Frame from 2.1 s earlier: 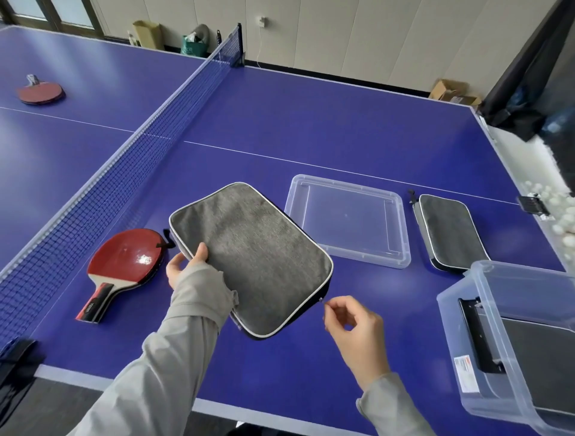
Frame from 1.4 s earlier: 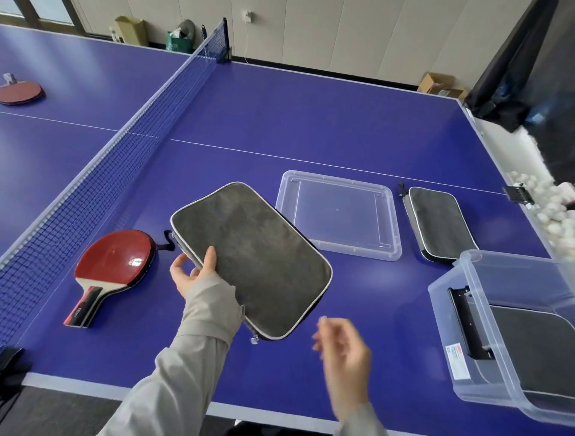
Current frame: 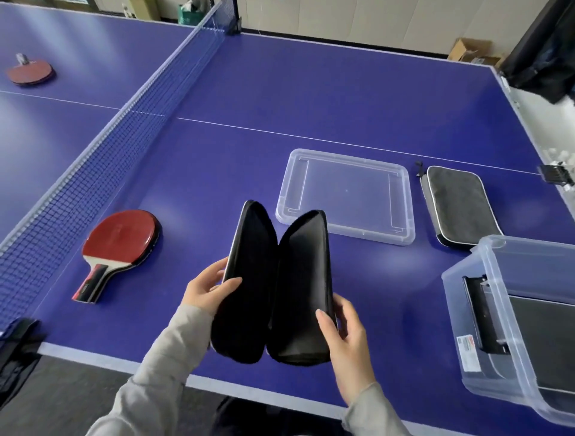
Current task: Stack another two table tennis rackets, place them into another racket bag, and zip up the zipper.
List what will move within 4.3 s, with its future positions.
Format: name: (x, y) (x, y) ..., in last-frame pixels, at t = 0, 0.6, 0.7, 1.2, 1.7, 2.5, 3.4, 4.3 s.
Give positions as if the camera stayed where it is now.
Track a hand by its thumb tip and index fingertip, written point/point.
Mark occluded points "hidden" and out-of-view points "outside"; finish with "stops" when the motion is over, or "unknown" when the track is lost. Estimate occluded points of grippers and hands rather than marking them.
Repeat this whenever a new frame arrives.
grey zippered racket bag: (273, 292) (259, 283) stops
stacked pair of red rackets with red-black handles: (118, 246) (118, 246) (118, 246) (118, 246) (118, 246) (113, 242) (227, 253) (299, 273)
left hand: (243, 284)/(244, 263) (188, 291)/(184, 271) (189, 289)/(186, 272) (188, 291)/(180, 274) (126, 289)/(108, 273) (109, 280)/(102, 286) (225, 298)/(213, 303) (303, 316)/(290, 318)
right hand: (317, 313)/(320, 296) (329, 318)/(333, 306) (330, 320)/(337, 313) (328, 326)/(340, 306) (306, 337)/(319, 314) (303, 331)/(321, 310) (315, 348)/(337, 319) (317, 355)/(339, 320)

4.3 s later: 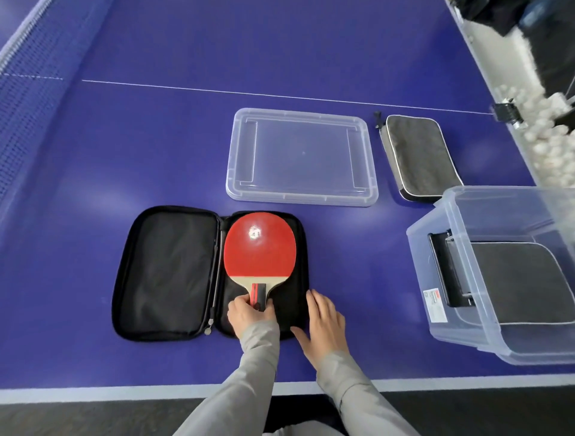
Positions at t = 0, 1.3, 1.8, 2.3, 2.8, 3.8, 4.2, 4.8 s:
grey zippered racket bag: (216, 274) (248, 265) (265, 271) (267, 275) (275, 279) (225, 224) (213, 227) (229, 234)
stacked pair of red rackets with red-black handles: (260, 255) (272, 259) hidden hidden hidden hidden hidden hidden
left hand: (271, 299)/(257, 303) (224, 341)/(226, 308) (259, 301)/(243, 276) (243, 260)/(227, 260) (259, 266)/(242, 257) (212, 226)/(186, 242) (197, 227)/(173, 243) (193, 238)/(175, 221)
right hand: (290, 335)/(309, 296) (297, 287)/(302, 270) (293, 274)/(305, 272) (302, 279)/(313, 264) (314, 278)/(314, 263) (255, 283)/(267, 285) (271, 288)/(272, 294) (323, 250)/(321, 249)

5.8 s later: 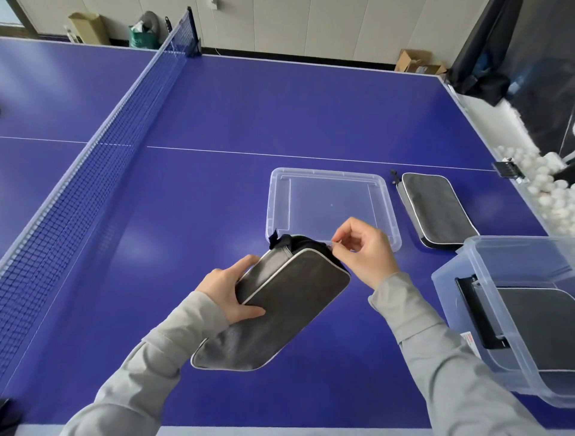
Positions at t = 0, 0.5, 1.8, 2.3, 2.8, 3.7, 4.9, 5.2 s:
grey zippered racket bag: (272, 306) (272, 311) (304, 272) (370, 302) outside outside (542, 322) (543, 322)
left hand: (266, 313)/(263, 264) (270, 312)/(268, 266) (205, 268)/(215, 267) (305, 304)/(295, 254) (468, 377)/(451, 320) outside (521, 335)/(473, 311) (523, 338)/(471, 312)
right hand: (334, 246)/(337, 245) (309, 242)/(311, 243) (362, 284)/(379, 267) (451, 329)/(460, 300) outside outside outside outside

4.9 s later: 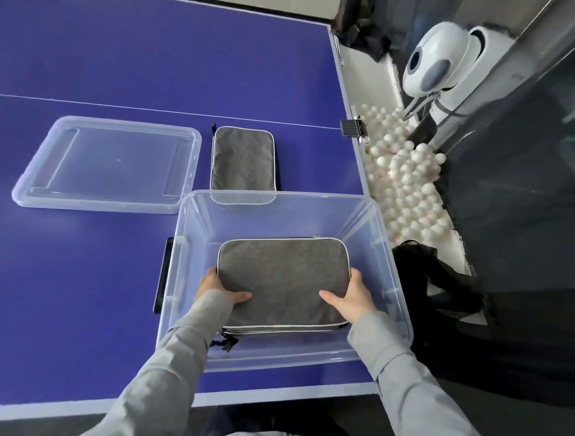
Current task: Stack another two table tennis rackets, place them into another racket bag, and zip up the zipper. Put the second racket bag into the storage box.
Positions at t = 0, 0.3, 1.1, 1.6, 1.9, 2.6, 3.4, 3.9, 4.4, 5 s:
left hand: (252, 297)/(224, 274) (251, 300)/(223, 275) (244, 265)/(218, 233) (102, 367)/(70, 343) outside outside outside outside unknown
right hand: (321, 293)/(342, 272) (320, 292)/(342, 273) (318, 268)/(335, 246) (173, 334)/(176, 291) outside/(73, 435) outside outside outside outside outside

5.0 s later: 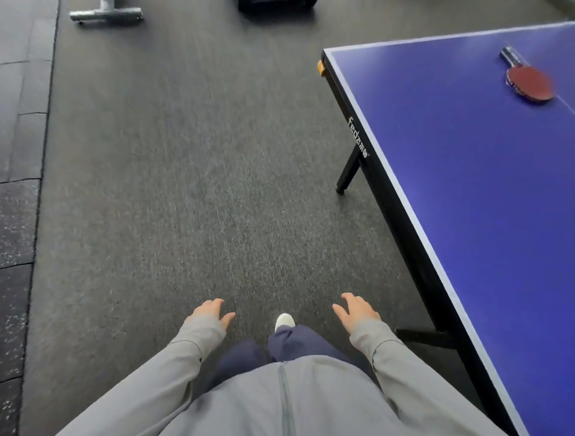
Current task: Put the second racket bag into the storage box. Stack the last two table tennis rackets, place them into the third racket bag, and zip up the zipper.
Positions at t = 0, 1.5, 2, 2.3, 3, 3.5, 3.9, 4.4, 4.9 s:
red racket with dark handle: (527, 80) (527, 80) (527, 80) (527, 80) (527, 80) (527, 80) (527, 80) (525, 79) (571, 77)
left hand: (232, 311)/(220, 300) (236, 32)/(230, 35) outside outside outside outside (510, 1)/(513, 8) (561, 22)/(565, 28) outside
right hand: (335, 303)/(343, 294) (293, 49)/(299, 56) (324, 11)/(331, 20) outside/(357, 6) (427, 8)/(429, 21) (481, 3)/(482, 17) (512, 39)/(497, 54) (518, 59)/(506, 66) (559, 63)/(555, 63)

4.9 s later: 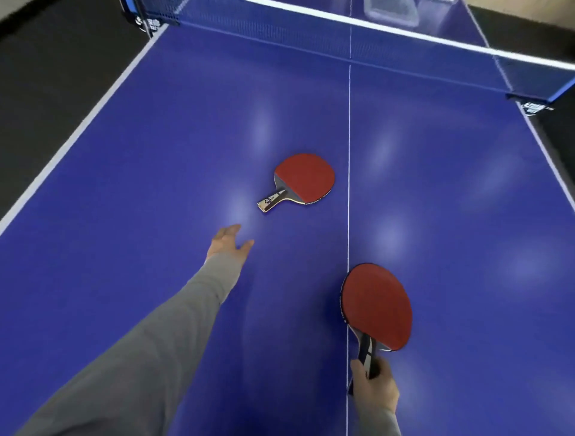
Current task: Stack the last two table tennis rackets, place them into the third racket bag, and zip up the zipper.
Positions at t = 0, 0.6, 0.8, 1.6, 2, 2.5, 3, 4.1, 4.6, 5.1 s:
red racket with dark handle: (375, 315) (372, 293) (375, 304) (346, 411) (287, 408) (253, 402) (250, 399) outside outside outside
red racket with dark handle: (301, 181) (302, 183) (303, 187) (251, 396) (234, 392) (216, 399) (210, 407) outside outside outside
left hand: (249, 241)/(238, 227) (288, 204)/(274, 195) (295, 209)/(286, 211) outside outside outside outside outside outside outside
right hand: (355, 361)/(362, 363) (345, 338)/(354, 339) (351, 351)/(361, 348) outside outside outside outside outside outside outside

